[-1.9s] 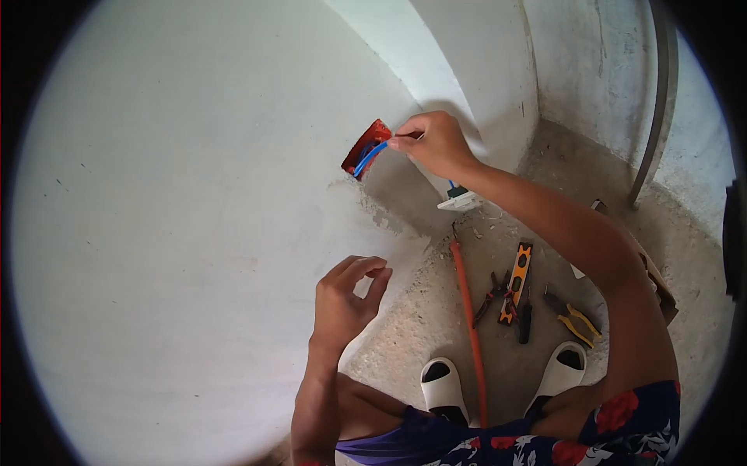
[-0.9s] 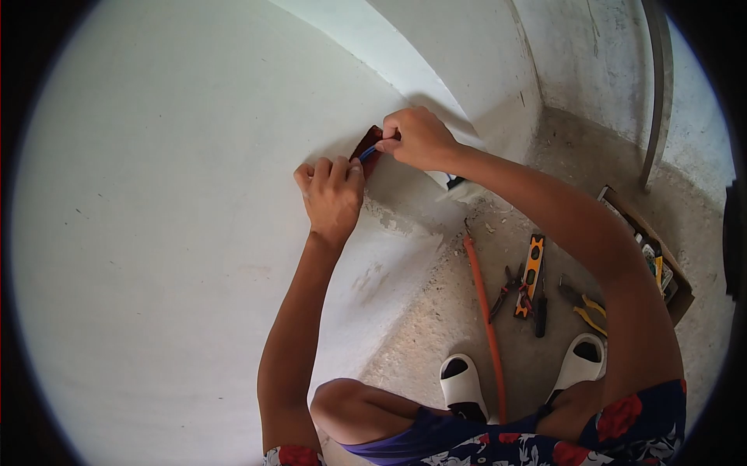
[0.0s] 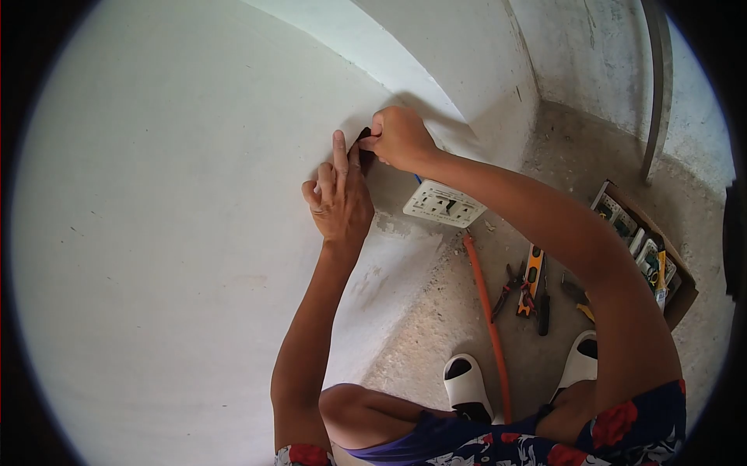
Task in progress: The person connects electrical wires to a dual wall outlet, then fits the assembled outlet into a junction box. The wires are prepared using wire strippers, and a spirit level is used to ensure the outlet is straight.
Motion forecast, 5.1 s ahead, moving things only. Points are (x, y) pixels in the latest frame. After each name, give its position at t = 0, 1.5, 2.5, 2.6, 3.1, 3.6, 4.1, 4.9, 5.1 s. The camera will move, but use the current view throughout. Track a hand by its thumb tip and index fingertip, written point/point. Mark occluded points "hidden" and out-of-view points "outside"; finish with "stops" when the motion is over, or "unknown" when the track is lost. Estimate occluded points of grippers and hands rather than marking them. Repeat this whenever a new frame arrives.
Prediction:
white dual wall outlet: (445, 206) (422, 203) (377, 206) (374, 204) (374, 211) (427, 198) (427, 168) (404, 176) (410, 170)
blue electrical wires: (417, 178) (375, 155) (378, 152) (375, 153) (367, 152) (379, 158) (393, 159) (372, 163) (378, 157)
left hand: (349, 173)/(352, 145) (412, 220)/(395, 201) (366, 229)/(351, 204) (363, 229)/(348, 205) (363, 232)/(347, 212) (380, 211)/(377, 188) (377, 173)/(381, 156) (371, 174)/(370, 178) (368, 166)/(383, 165)
right hand: (368, 141)/(378, 142) (398, 158)/(400, 178) (369, 142)/(383, 147) (368, 142)/(382, 146) (396, 154)/(396, 165) (399, 179)/(411, 173) (389, 137)/(395, 146) (377, 148)/(382, 149) (383, 141)/(389, 143)

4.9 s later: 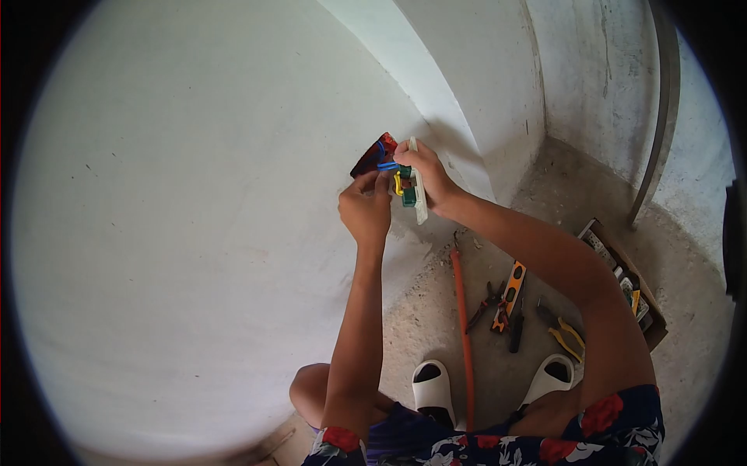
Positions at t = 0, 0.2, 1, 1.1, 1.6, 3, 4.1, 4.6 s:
white dual wall outlet: (414, 183) (420, 178) (401, 180) (402, 182) (418, 181) (421, 184) (408, 183) (396, 187)
left hand: (384, 176)/(381, 179) (382, 167)/(395, 170) (362, 166)/(376, 155) (363, 166)/(375, 157) (375, 201)/(353, 174) (384, 170)/(393, 162) (374, 178)/(377, 173) (365, 178)/(369, 171)
right hand: (396, 154)/(399, 155) (402, 148)/(406, 151) (382, 149)/(381, 156) (383, 151)/(383, 159) (401, 142)/(402, 156) (403, 139)/(393, 164) (394, 141)/(391, 162) (381, 161)/(384, 164)

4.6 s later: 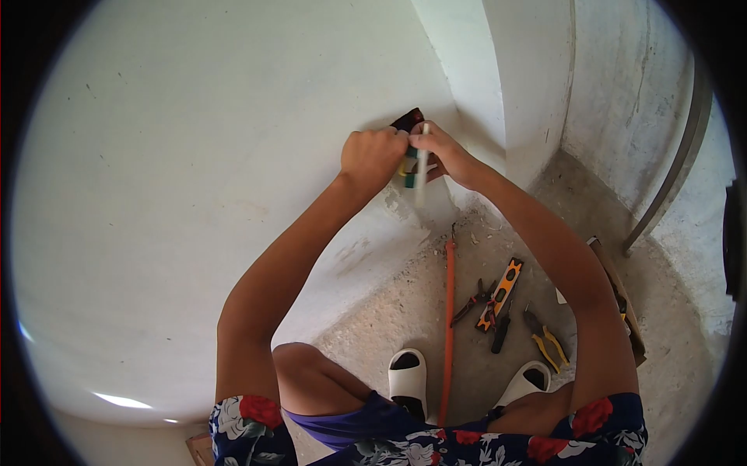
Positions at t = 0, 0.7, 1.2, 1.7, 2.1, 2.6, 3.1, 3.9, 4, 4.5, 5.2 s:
white dual wall outlet: (419, 165) (412, 156) (393, 154) (414, 153) (425, 163) (413, 181) (420, 188) (430, 171) (431, 172) (432, 174) (406, 158)
blue electrical wires: (408, 140) (394, 136) (390, 136) (397, 133) (401, 139) (401, 130) (406, 139) (404, 151) (406, 151) (412, 137) (391, 135)
left hand: (385, 151)/(391, 145) (420, 189)/(405, 183) (387, 176)/(376, 175) (417, 179)/(403, 172) (411, 185)/(406, 173) (386, 163)/(386, 154) (389, 125)/(393, 118) (409, 120)/(400, 120) (411, 118)/(401, 118) (410, 121)/(411, 118) (408, 192)/(395, 183)
right hand: (410, 135)/(409, 140) (408, 125)/(414, 125) (396, 126)/(410, 134) (418, 122)/(424, 129) (425, 130)/(424, 132) (412, 153)/(411, 149) (422, 162)/(417, 154) (425, 138)/(422, 133) (427, 138)/(422, 136) (424, 163)/(421, 152) (409, 130)/(402, 139)

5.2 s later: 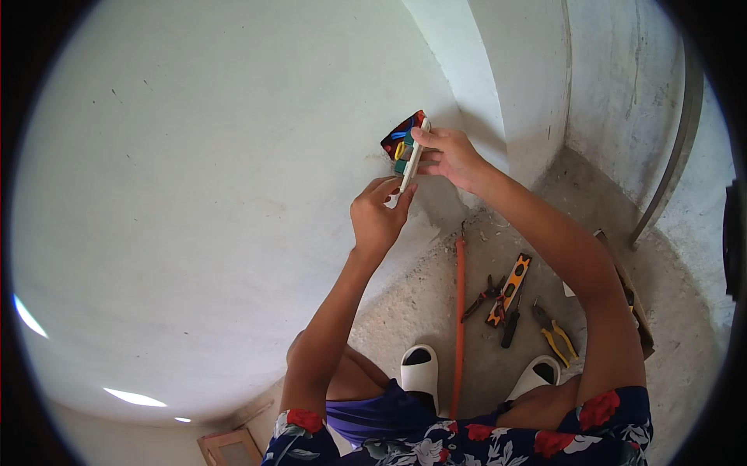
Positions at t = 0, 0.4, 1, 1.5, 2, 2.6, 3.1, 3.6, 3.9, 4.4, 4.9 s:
white dual wall outlet: (412, 156) (408, 149) (423, 160) (411, 143) (410, 141) (408, 136) (431, 156) (432, 159) (439, 155) (434, 178) (444, 215)
blue electrical wires: (398, 135) (400, 129) (404, 136) (400, 126) (401, 124) (405, 131) (408, 136) (412, 145) (407, 140) (424, 138) (431, 150)
left hand: (415, 187)/(402, 180) (398, 172)/(392, 173) (414, 189)/(405, 183) (396, 170)/(391, 169) (399, 170)/(394, 170) (392, 160)/(385, 174) (422, 190)/(413, 185) (422, 207)/(420, 192) (404, 185)/(409, 169) (410, 158)/(424, 162) (447, 182)/(455, 166)
right hand: (413, 130)/(408, 139) (412, 121)/(419, 129) (430, 137)/(427, 131) (418, 120)/(425, 125) (416, 116)/(425, 121) (412, 112)/(430, 122) (436, 138)/(436, 125) (432, 158)/(430, 125) (433, 133)/(424, 129) (428, 191)/(431, 147) (441, 235)/(436, 197)

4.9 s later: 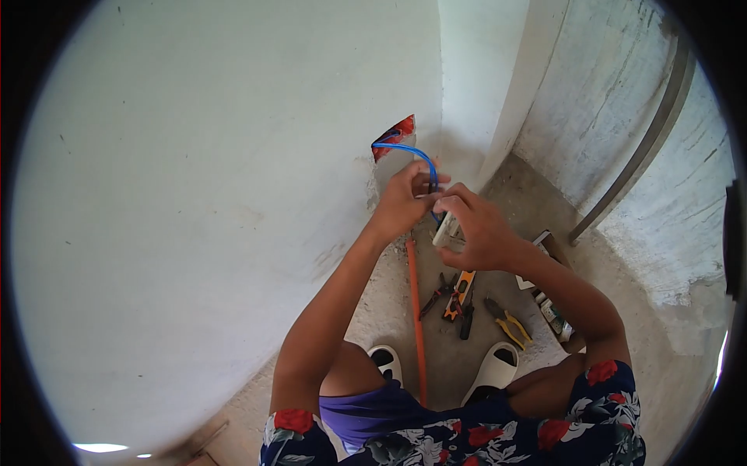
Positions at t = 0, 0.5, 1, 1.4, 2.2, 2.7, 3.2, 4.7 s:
white dual wall outlet: (447, 227) (481, 222) (466, 229) (458, 224) (436, 218) (449, 200) (438, 179) (452, 178)
blue electrical wires: (425, 157) (457, 149) (441, 155) (437, 157) (425, 152) (427, 141) (429, 136) (421, 151)
left hand: (441, 192)/(446, 175) (424, 131)/(440, 141) (447, 183)/(448, 177) (432, 175)/(440, 174) (419, 184)/(430, 179) (396, 149)/(404, 140) (400, 139)/(402, 138) (383, 176)/(379, 181)
right hand: (441, 246)/(442, 210) (477, 228)/(485, 201) (466, 234)/(468, 198) (460, 232)/(461, 197) (433, 158)/(430, 159) (427, 141)/(425, 147) (452, 167)/(423, 206) (452, 186)/(444, 166)

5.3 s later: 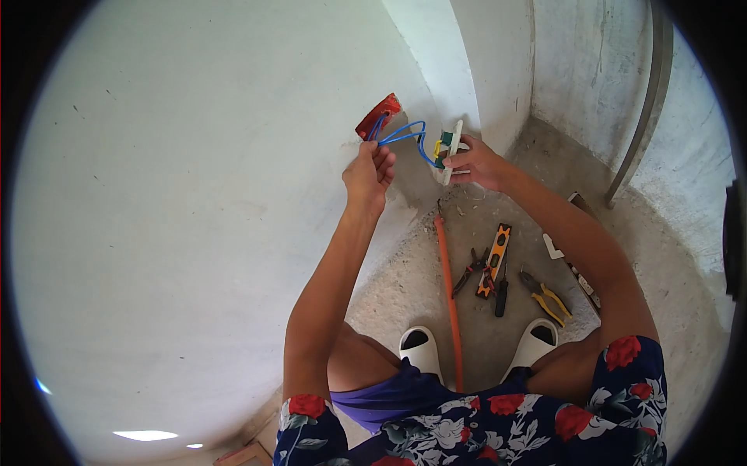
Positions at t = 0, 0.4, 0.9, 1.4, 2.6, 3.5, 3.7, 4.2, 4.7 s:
white dual wall outlet: (449, 151) (450, 152) (440, 141) (435, 134) (429, 174) (457, 156) (443, 163) (419, 172) (426, 154)
blue electrical wires: (406, 130) (409, 130) (408, 110) (406, 129) (403, 121) (396, 110) (392, 110) (404, 141) (404, 123)
left hand: (372, 142)/(379, 145) (375, 138)/(379, 143) (375, 120)/(380, 108) (394, 105)/(387, 104) (378, 130)/(380, 121) (384, 114)/(386, 110) (381, 106)/(386, 101) (381, 109)/(386, 102) (383, 110)/(379, 109)
right hand: (445, 159)/(443, 144) (443, 164)/(447, 137) (432, 145)/(444, 123) (432, 137)/(430, 113) (408, 123)/(406, 114) (407, 102)/(410, 102) (403, 103)/(406, 97) (380, 112)/(385, 108) (420, 131)/(439, 133)

